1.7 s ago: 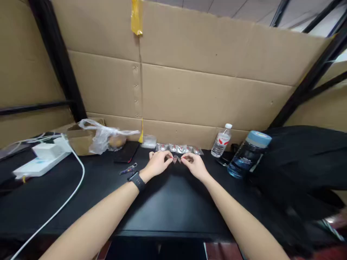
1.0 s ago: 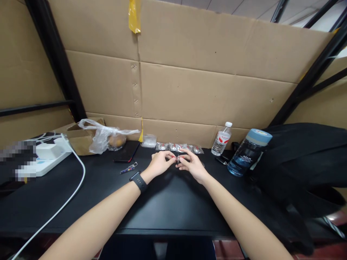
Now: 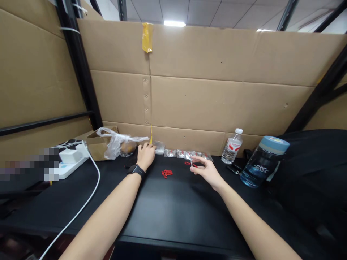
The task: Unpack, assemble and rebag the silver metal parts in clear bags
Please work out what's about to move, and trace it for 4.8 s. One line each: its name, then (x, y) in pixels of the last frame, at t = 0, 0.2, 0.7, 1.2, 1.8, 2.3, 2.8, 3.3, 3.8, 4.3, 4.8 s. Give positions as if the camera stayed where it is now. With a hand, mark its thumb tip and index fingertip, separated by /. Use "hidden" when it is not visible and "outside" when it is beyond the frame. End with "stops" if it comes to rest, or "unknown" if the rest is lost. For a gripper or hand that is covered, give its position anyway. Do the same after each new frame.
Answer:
silver metal disc assembly: (192, 162) (194, 162) (203, 160) (204, 174) (199, 176) (194, 172) (190, 173) (187, 173) stops
small clear plastic bag: hidden hidden (189, 168) (192, 172) (188, 172) (189, 175) (190, 175) (187, 172) stops
left hand: (154, 151)/(156, 151) (153, 148)/(155, 149) (184, 170)/(185, 172) (188, 186)/(194, 181) (188, 191)/(197, 187) (187, 189)/(195, 189) (185, 175)/(184, 175) (180, 173)/(180, 164) (184, 177)/(183, 175) (181, 171)/(181, 175) (182, 171)/(181, 175)
right hand: (191, 168)/(191, 158) (192, 167)/(192, 156) (200, 166)/(199, 155) (203, 180)/(200, 175) (196, 184)/(197, 179) (193, 172)/(193, 168) (196, 180)/(194, 176) (194, 174)/(193, 165) (192, 176)/(188, 173) (189, 170)/(190, 169) (189, 176)/(190, 168)

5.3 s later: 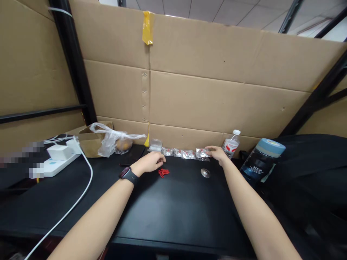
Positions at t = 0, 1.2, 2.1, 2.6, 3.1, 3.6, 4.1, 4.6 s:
silver metal disc: (205, 173) (200, 162) (184, 164) (182, 172) (186, 178) stops
silver metal disc: hidden hidden hidden (209, 175) (207, 174) (206, 173) (206, 171) (186, 162)
red rubber band: hidden (181, 165) (182, 163) (185, 170) (187, 177) stops
left hand: (162, 162)/(165, 163) (181, 167)/(182, 167) (181, 164)/(182, 166) (179, 164)/(183, 161) (169, 164)/(171, 164) (167, 171)/(168, 171) (171, 166)/(171, 168) (180, 163)/(181, 164)
right hand: (205, 151)/(205, 148) (198, 169)/(196, 158) (184, 169)/(185, 166) (186, 168)/(185, 171) (186, 170)/(187, 175) (207, 178)/(202, 169) (206, 175)/(202, 170) (186, 169)/(187, 158)

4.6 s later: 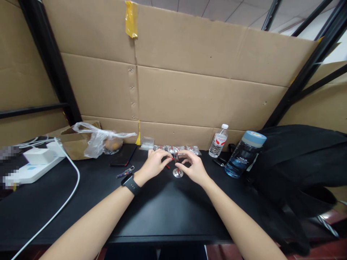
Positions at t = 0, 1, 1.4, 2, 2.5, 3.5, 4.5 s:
silver metal disc: (178, 173) (178, 173) (178, 173) (178, 173) (179, 169) (176, 161) (184, 157)
silver metal disc: (176, 157) (176, 158) (176, 161) (172, 166) (172, 165) (174, 160) hidden
left hand: (172, 158)/(172, 160) (173, 160)/(175, 160) (174, 161)/(174, 162) (176, 167)/(176, 165) (172, 162)/(173, 164) (175, 160)/(175, 162) (142, 146)/(142, 147)
right hand: (177, 164)/(177, 154) (177, 163)/(178, 164) (178, 162)/(178, 163) (180, 163)/(179, 164) (179, 166)/(178, 167) (176, 167)/(174, 154) (183, 163)/(182, 153)

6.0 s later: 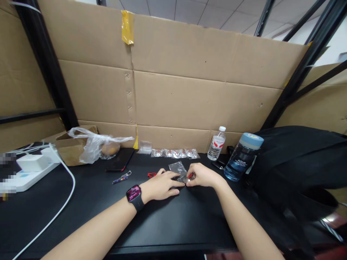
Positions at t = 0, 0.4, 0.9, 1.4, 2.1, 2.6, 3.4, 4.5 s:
silver metal disc: (189, 178) (184, 177) (182, 175) (180, 172) (180, 173) (177, 170) (176, 166) (176, 152)
small clear plastic bag: (178, 171) (178, 172) (182, 178) (180, 172) (180, 173) (177, 170) (176, 167) (176, 153)
left hand: (179, 193)/(187, 186) (179, 195)/(187, 189) (173, 187)/(182, 180) (174, 174)/(174, 175) (177, 177)/(177, 173) (172, 169)/(173, 172) (170, 166)/(169, 171) (164, 174)/(164, 176)
right hand: (188, 186)/(188, 180) (188, 181)/(185, 173) (183, 173)/(181, 168) (187, 174)/(187, 174) (184, 183)/(177, 171) (182, 167)/(182, 172) (181, 167)/(182, 160) (174, 157)/(174, 153)

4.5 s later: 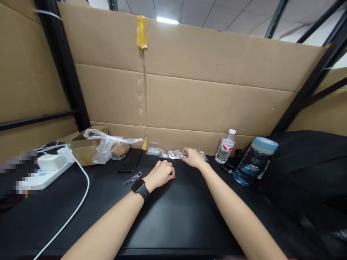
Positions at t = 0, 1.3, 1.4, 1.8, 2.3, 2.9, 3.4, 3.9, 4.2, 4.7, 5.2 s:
silver metal disc: hidden (195, 169) (191, 168) (187, 168) (186, 166) (187, 169) (187, 172) (184, 168) (185, 174) (190, 179) (190, 179)
red rubber band: (174, 177) (181, 175) (182, 171) (182, 166) (183, 166) (185, 168) (183, 170) (188, 168) (188, 173) (191, 177) (191, 177)
left hand: (174, 176)/(174, 178) (180, 173)/(179, 176) (181, 170)/(181, 172) (182, 167)/(182, 168) (181, 166)/(182, 166) (183, 169)/(184, 170) (185, 178)/(186, 167) (186, 175)/(184, 164) (184, 183)/(184, 169) (167, 178)/(167, 175) (170, 177)/(169, 179)
right hand: (183, 159)/(183, 155) (193, 176)/(191, 165) (190, 175)/(189, 163) (185, 175)/(186, 163) (185, 174)/(186, 166) (186, 171)/(185, 172) (188, 173)/(187, 174) (193, 170)/(192, 171) (190, 173)/(190, 174) (200, 183)/(195, 170) (205, 184)/(200, 174)

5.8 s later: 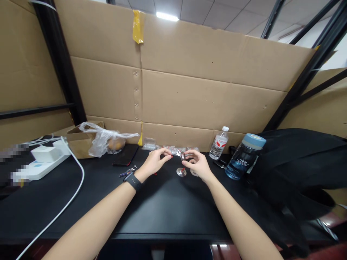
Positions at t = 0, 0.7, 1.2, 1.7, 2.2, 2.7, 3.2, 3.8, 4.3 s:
silver metal disc: (183, 156) (180, 157) (179, 159) (178, 159) (177, 159) (179, 161) (177, 163) (170, 170) (170, 171)
red rubber band: (171, 155) (174, 158) (174, 158) (175, 159) (176, 159) (177, 161) (179, 164) (172, 168) (172, 170)
left hand: (172, 156)/(172, 156) (175, 160)/(174, 161) (176, 159)/(176, 160) (176, 159)/(176, 160) (175, 159)/(175, 159) (177, 161)/(177, 161) (180, 168)/(181, 160) (173, 167)/(173, 168) (149, 155)/(152, 153)
right hand: (183, 163)/(184, 154) (180, 164)/(182, 158) (179, 166)/(182, 156) (177, 167)/(179, 159) (178, 164)/(178, 160) (180, 162)/(179, 163) (182, 163)/(182, 165) (190, 170)/(187, 161) (192, 177)/(188, 167)

